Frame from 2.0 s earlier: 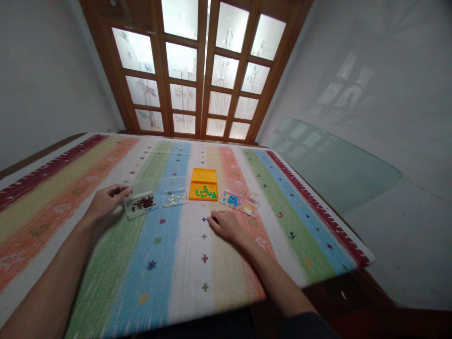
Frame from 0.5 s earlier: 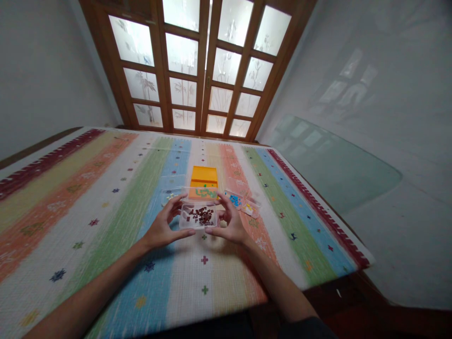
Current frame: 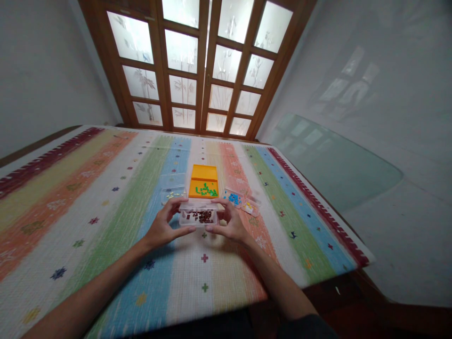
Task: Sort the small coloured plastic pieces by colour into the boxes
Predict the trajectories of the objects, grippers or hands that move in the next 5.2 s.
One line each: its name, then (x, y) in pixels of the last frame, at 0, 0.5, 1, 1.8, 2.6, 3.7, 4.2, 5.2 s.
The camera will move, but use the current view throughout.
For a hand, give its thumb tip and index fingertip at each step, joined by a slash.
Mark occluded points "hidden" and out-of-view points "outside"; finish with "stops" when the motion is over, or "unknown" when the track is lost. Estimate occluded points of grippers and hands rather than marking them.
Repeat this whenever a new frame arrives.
clear plastic box of white pieces: (173, 196) (173, 196) (173, 196) (173, 196) (173, 196) (174, 195) (177, 190) (197, 213)
left hand: (193, 228)/(187, 202) (194, 228)/(188, 208) (195, 229)/(191, 208) (196, 230)/(192, 210) (197, 227)/(197, 207) (173, 201)/(157, 179) (173, 196)/(156, 176) (191, 219)/(177, 193)
right hand: (205, 232)/(211, 205) (214, 217)/(209, 206) (206, 221)/(208, 208) (207, 235)/(208, 208) (207, 232)/(208, 208) (208, 226)/(207, 209) (206, 228)/(207, 208) (205, 236)/(213, 192)

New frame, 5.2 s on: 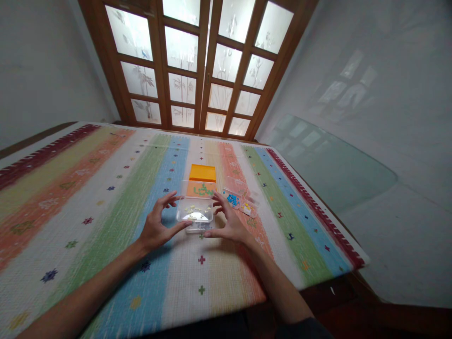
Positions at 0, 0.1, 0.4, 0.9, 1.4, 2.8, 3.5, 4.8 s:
clear plastic box of blue pieces: (232, 200) (232, 200) (232, 200) (232, 200) (232, 200) (230, 198) (230, 199) (201, 215)
left hand: (188, 220)/(175, 193) (189, 222)/(177, 193) (190, 223)/(179, 192) (189, 223)/(181, 206) (193, 227)/(186, 214) (193, 228)/(188, 210) (193, 229)/(192, 210) (189, 222)/(184, 195)
right hand: (202, 237)/(212, 193) (202, 234)/(213, 192) (203, 231)/(212, 195) (204, 230)/(208, 207) (202, 225)/(209, 211) (227, 199)/(227, 190) (243, 187)/(240, 187) (206, 233)/(204, 193)

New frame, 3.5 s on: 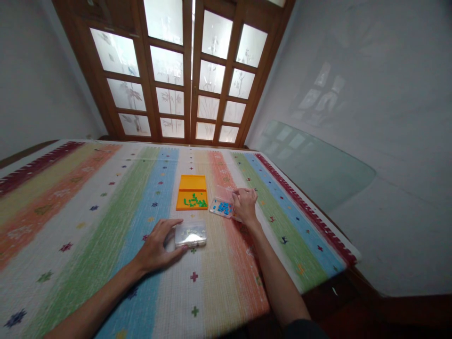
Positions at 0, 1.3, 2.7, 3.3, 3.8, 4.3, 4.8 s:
clear plastic box of blue pieces: (222, 207) (187, 231) (187, 234) (187, 232) (188, 232) (187, 233) (184, 239)
left hand: (184, 244)/(183, 223) (178, 237)/(173, 208) (181, 239)/(180, 221) (182, 238)/(180, 221) (184, 240)/(181, 215) stops
right hand: (234, 194)/(231, 195) (195, 248)/(192, 205) (192, 242)/(188, 228) (192, 243)/(188, 227) (202, 241)/(196, 214) (202, 242)/(196, 213) (240, 216)/(242, 192)

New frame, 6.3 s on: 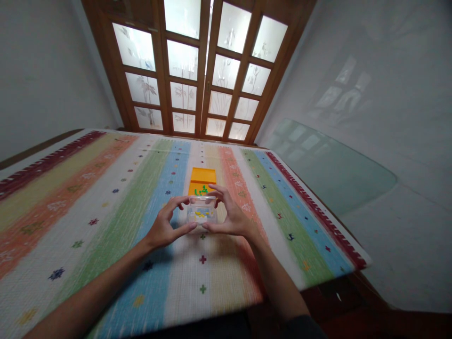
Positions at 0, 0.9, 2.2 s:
right hand: (203, 228)/(208, 187) (199, 222)/(199, 207) (204, 222)/(204, 201)

